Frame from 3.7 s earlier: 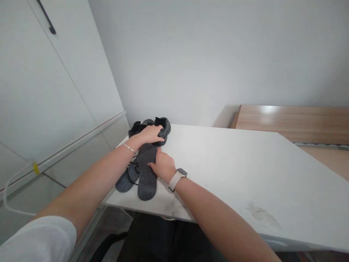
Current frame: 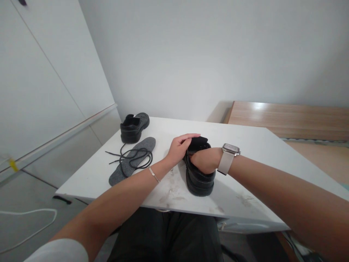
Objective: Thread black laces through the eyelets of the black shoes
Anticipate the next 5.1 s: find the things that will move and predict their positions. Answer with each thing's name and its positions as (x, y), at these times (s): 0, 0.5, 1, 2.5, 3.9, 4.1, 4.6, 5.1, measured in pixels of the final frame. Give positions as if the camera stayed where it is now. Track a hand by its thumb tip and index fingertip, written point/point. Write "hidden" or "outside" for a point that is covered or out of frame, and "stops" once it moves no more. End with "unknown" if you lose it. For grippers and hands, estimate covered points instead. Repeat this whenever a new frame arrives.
black leather shoe: (200, 171) (198, 170) (196, 171) (197, 164) stops
black shoelace: (135, 159) (135, 159) (135, 159) (179, 164) (192, 163) (195, 165) (197, 164) (197, 142)
left hand: (192, 139)/(200, 137) (191, 139)/(200, 137) (179, 143)/(183, 132) (163, 167)/(170, 165) (175, 175)/(185, 167) (177, 183)/(188, 181) (52, 68)/(46, 49) (124, 97)/(129, 96)

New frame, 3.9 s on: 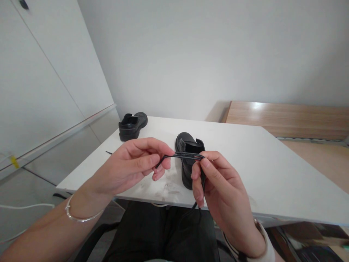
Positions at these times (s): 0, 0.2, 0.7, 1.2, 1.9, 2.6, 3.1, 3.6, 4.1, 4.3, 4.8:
black shoelace: (184, 156) (186, 158) (189, 157) (191, 139) (191, 139) (191, 139) (191, 139) (191, 139) (190, 139) (190, 139) (187, 139)
left hand: (162, 160)/(171, 153) (163, 166)/(172, 163) (55, 68)/(50, 52) (121, 96)/(126, 94) (177, 140)/(179, 141) (178, 141)/(181, 142) (178, 141)/(180, 141) (179, 141)/(180, 141) (180, 140)/(180, 140) (179, 140)/(181, 140) (179, 141)/(184, 143)
right hand: (204, 159)/(200, 161) (205, 159)/(203, 160) (314, 113)/(327, 109) (248, 121)/(253, 124) (200, 140)/(199, 141) (198, 139)/(199, 142) (198, 139)/(197, 141) (199, 140)/(197, 142) (200, 138)/(196, 138) (199, 136)/(195, 137) (199, 142)/(193, 142)

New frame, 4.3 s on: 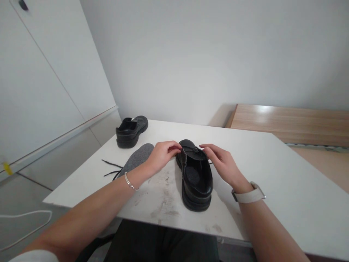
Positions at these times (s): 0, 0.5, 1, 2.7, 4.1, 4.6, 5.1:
black shoelace: (193, 149) (190, 148) (191, 149) (202, 122) (199, 63) (214, 74) (202, 123)
left hand: (180, 151)/(182, 150) (180, 153)/(185, 154) (182, 149)/(184, 153) (189, 147)/(186, 147) (206, 164)/(207, 157) (236, 47)/(227, 41) (176, 17)/(198, 15)
right hand: (204, 149)/(199, 149) (202, 154)/(196, 153) (201, 152)/(198, 155) (211, 104)/(213, 107) unknown

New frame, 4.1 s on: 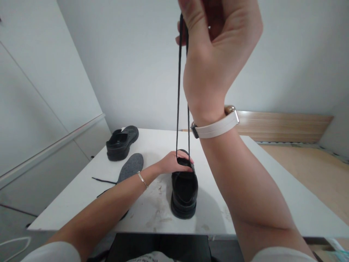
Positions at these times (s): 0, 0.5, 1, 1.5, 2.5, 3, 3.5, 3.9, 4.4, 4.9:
black shoelace: (178, 102) (187, 119) (185, 144) (189, 160) (183, 161) stops
left hand: (193, 172)/(194, 165) (200, 101)/(195, 95) (160, 68)/(176, 69) (115, 117)/(118, 122) (174, 162)/(175, 164) (175, 161)/(174, 164) (172, 164)/(174, 165) (172, 164)/(178, 161) (174, 168)/(180, 162) (174, 164)/(177, 167)
right hand: outside (186, 26)/(186, 38) (241, 59)/(242, 63) (264, 142)/(267, 147) (197, 164)/(193, 167) (197, 166)/(191, 167) (190, 166)/(190, 168) (183, 174)/(190, 165) (190, 172)/(190, 165) (194, 168)/(187, 165)

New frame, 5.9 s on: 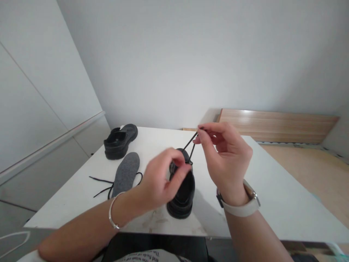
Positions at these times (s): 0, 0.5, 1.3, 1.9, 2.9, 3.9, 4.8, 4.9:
black leather shoe: (183, 186) (182, 176) (179, 179) (179, 179) (179, 179) (179, 179) (168, 182) (165, 182)
black shoelace: (191, 143) (185, 137) (183, 142) (182, 155) (181, 159) (181, 159) (170, 160) (166, 161)
left hand: (191, 169)/(187, 165) (193, 207)/(195, 187) (189, 134)/(188, 133) (151, 117)/(154, 118) (171, 161)/(173, 163) (172, 159)/(177, 159) (163, 162)/(165, 166) (160, 162)/(162, 165)
right hand: (201, 133)/(198, 129) (196, 107)/(188, 107) (185, 112)/(179, 110) (243, 135)/(243, 135) (193, 164)/(190, 165) (186, 165)/(185, 163) (177, 164)/(174, 166) (174, 164)/(171, 166)

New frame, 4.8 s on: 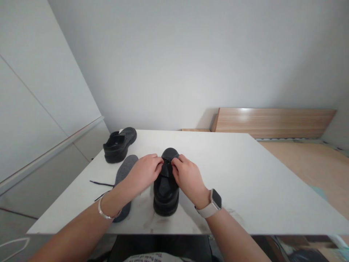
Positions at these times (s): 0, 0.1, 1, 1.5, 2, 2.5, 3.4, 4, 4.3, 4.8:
black shoelace: (168, 162) (165, 162) (167, 148) (165, 154) (168, 160) stops
left hand: (161, 163)/(163, 167) (158, 164)/(160, 167) (167, 132)/(163, 133) (162, 137)/(162, 136) (153, 137)/(155, 139) (148, 162)/(148, 162) (158, 171)/(160, 173) (158, 168)/(159, 170) (160, 169)/(162, 171) (162, 167)/(163, 167)
right hand: (175, 165)/(173, 167) (172, 165)/(169, 167) (166, 131)/(163, 132) (162, 139)/(163, 133) (179, 139)/(182, 141) (187, 160)/(186, 161) (183, 174)/(179, 175) (183, 173)/(180, 174) (184, 171)/(180, 174) (178, 168)/(174, 171)

